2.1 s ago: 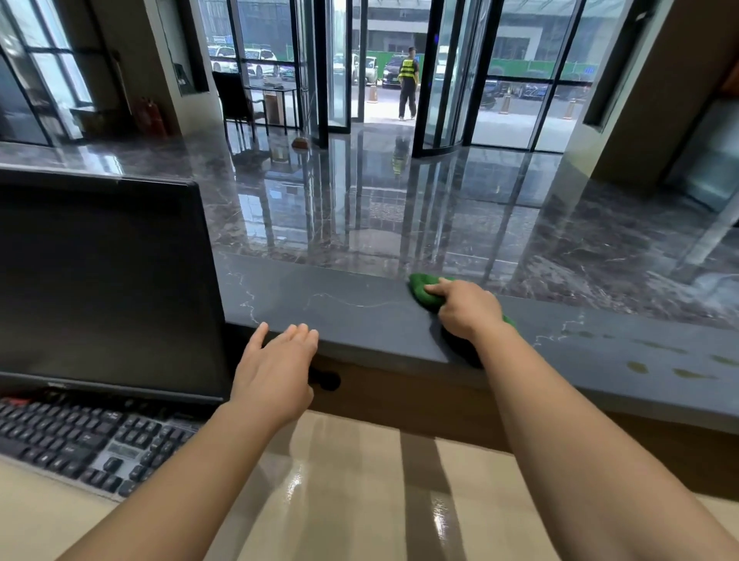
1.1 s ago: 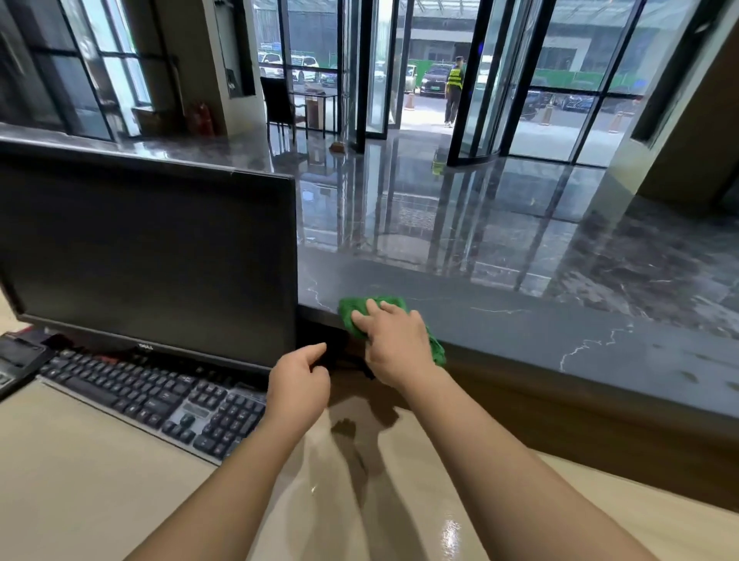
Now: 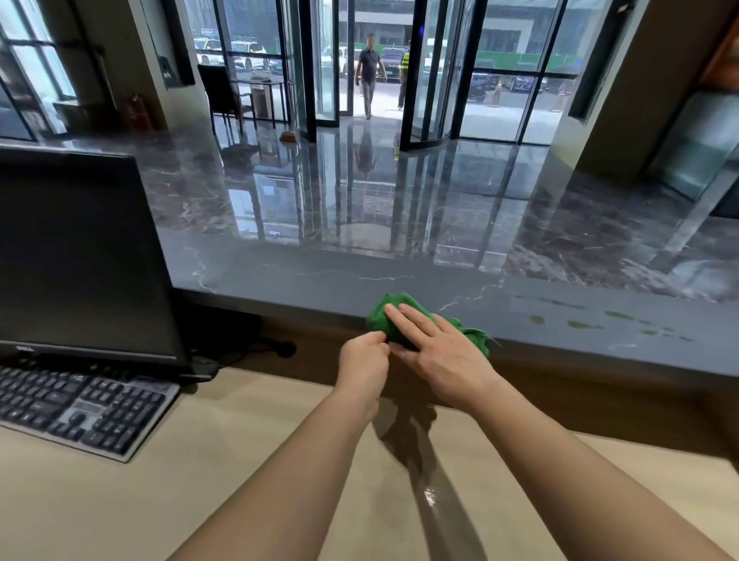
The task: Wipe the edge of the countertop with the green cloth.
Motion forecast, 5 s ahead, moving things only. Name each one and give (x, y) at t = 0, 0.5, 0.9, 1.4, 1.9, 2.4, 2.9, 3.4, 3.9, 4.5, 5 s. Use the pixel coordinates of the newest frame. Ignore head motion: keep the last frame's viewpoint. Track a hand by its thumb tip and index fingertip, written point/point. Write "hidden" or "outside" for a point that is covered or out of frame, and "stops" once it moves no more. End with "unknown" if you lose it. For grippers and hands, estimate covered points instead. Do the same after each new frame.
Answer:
green cloth: (418, 323) (504, 337) (435, 324) (577, 348) (702, 364) (612, 365) (555, 336) (678, 357) (508, 306) (668, 316) (487, 287)
left hand: (385, 356)/(382, 349) (476, 370)/(488, 352) (405, 352)/(419, 341) (554, 377)/(577, 372) (693, 404)/(721, 406) (523, 338)/(509, 315) (468, 323)/(479, 300) (472, 325)/(485, 310) (465, 329)/(467, 288) (463, 327)/(477, 291) (463, 329)/(476, 287)
right hand: (413, 363)/(389, 344) (501, 384)/(468, 355) (424, 356)/(395, 337) (589, 387)/(537, 357) (734, 405)/(669, 371) (631, 353)/(605, 325) (568, 336)/(545, 311) (691, 344)/(677, 349) (520, 312)/(502, 300) (657, 319)/(645, 315) (485, 292)/(467, 277)

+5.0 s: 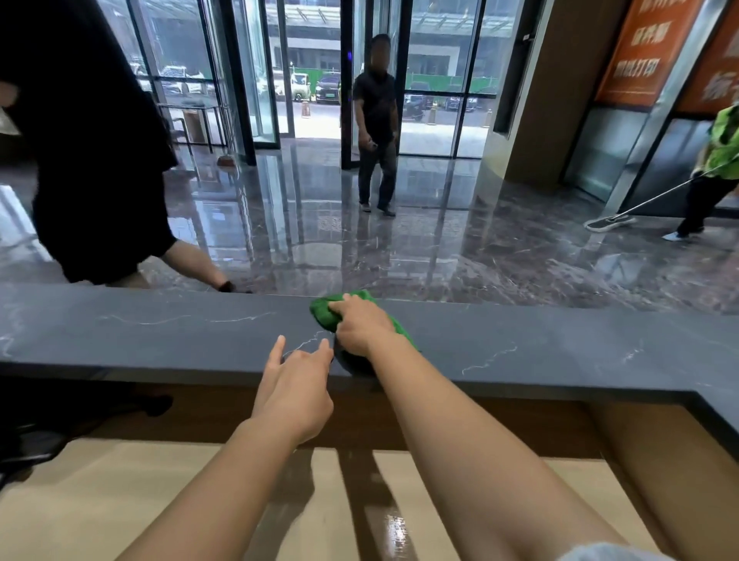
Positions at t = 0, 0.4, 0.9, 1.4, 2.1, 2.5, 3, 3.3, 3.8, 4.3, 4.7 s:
green cloth: (352, 317) (469, 319) (478, 355) (474, 356) (630, 321) (554, 360) (654, 364) (635, 375) (660, 383) (520, 381) (404, 380)
left hand: (309, 371)/(328, 321) (313, 380)/(332, 323) (343, 388)/(363, 328) (428, 379)/(445, 322) (501, 383)/(518, 333) (500, 387)/(512, 341) (503, 385)/(516, 343) (500, 384)/(516, 341) (489, 398)/(515, 346) (367, 399)/(405, 336) (293, 404)/(334, 336)
right hand: (346, 323)/(334, 307) (479, 328)/(461, 301) (477, 357)/(464, 325) (483, 358)/(457, 331) (635, 331)/(617, 312) (548, 375)/(534, 349) (680, 366)/(641, 340) (621, 390)/(623, 348) (631, 406)/(669, 365) (480, 408)/(520, 364) (370, 415)/(399, 359)

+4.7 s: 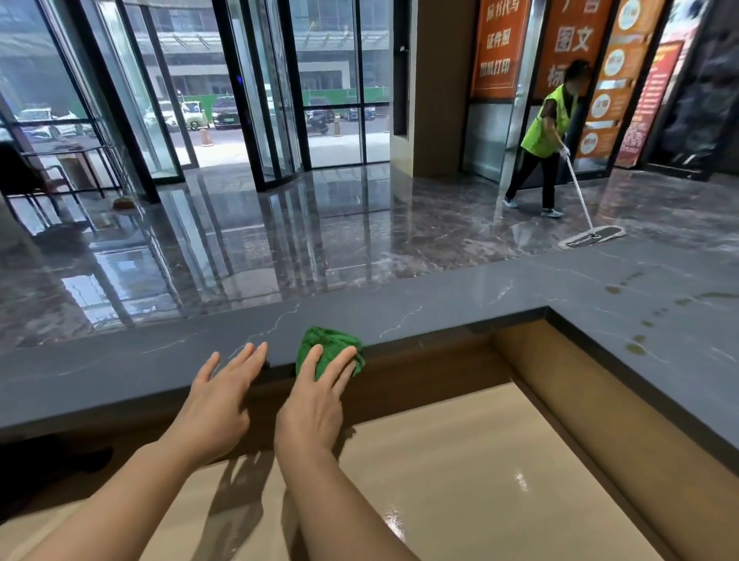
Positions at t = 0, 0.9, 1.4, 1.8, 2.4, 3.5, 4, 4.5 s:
green cloth: (330, 354) (476, 293) (545, 274) (522, 273) (546, 270) (581, 301) (591, 257) (645, 252)
left hand: (234, 400)/(259, 331) (384, 351)/(406, 294) (459, 335)/(479, 283) (504, 313)/(517, 266) (522, 328)/(537, 279) (590, 323)/(594, 277) (612, 300)/(596, 295) (607, 311)/(591, 307)
right hand: (307, 391)/(322, 338) (488, 295)/(469, 290) (540, 285)/(532, 282) (510, 281)/(492, 268) (531, 274)/(516, 264) (572, 305)/(546, 289) (589, 255)/(569, 244) (629, 255)/(616, 248)

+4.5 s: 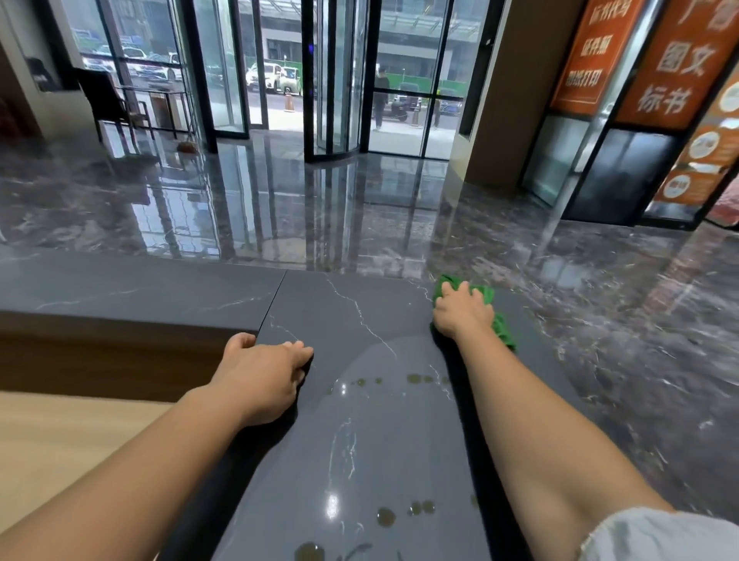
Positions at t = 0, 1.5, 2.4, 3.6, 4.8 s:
green cloth: (473, 308) (379, 359) (431, 402) (430, 465) outside
left hand: (295, 358)/(308, 349) (305, 369)/(305, 345) (344, 422)/(305, 426) outside/(313, 436) outside
right hand: (447, 305)/(448, 293) (346, 359)/(349, 327) (375, 407)/(395, 359) (382, 465)/(401, 406) outside/(416, 497)

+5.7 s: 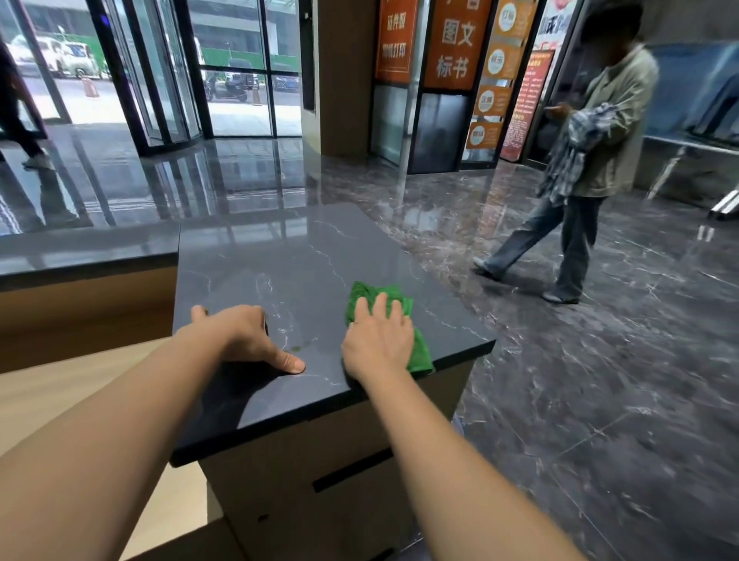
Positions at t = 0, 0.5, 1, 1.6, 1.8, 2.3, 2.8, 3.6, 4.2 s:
green cloth: (387, 324) (426, 316) (402, 331) (374, 283) (370, 269) (342, 245) (196, 265) (324, 249) (188, 286)
right hand: (356, 322)/(366, 291) (413, 320)/(408, 296) (367, 331)/(372, 301) (357, 285)/(357, 265) (352, 268)/(355, 251) (320, 243)/(330, 227) (155, 275)/(158, 250) (308, 253)/(309, 237) (161, 301)/(153, 278)

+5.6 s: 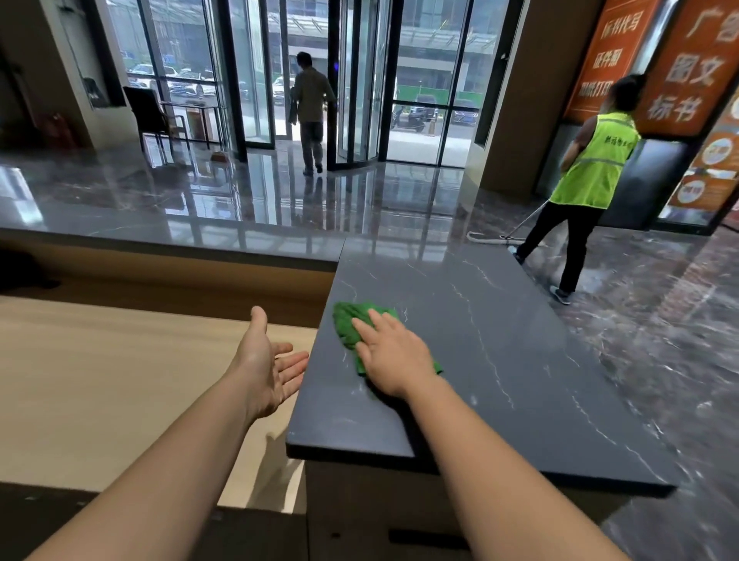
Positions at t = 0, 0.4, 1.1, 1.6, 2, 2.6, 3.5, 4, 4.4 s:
green cloth: (373, 334) (535, 356) (333, 385) (523, 406) (496, 419) (309, 421) (334, 337) (347, 278) (347, 285)
left hand: (263, 306)/(296, 347) (256, 327)/(286, 369) (239, 352)/(277, 386) (251, 352)/(281, 382) (240, 360)/(278, 393) (209, 373)/(257, 394) (277, 291)/(329, 325) (307, 244)/(341, 271) (304, 243)/(336, 277)
right hand: (358, 340)/(355, 315) (527, 361)/(524, 336) (302, 397)/(303, 358) (508, 414)/(499, 376) (456, 411)/(470, 383) (273, 460)/(275, 412) (294, 357)/(299, 328) (318, 296)/(319, 278) (316, 300)/(322, 281)

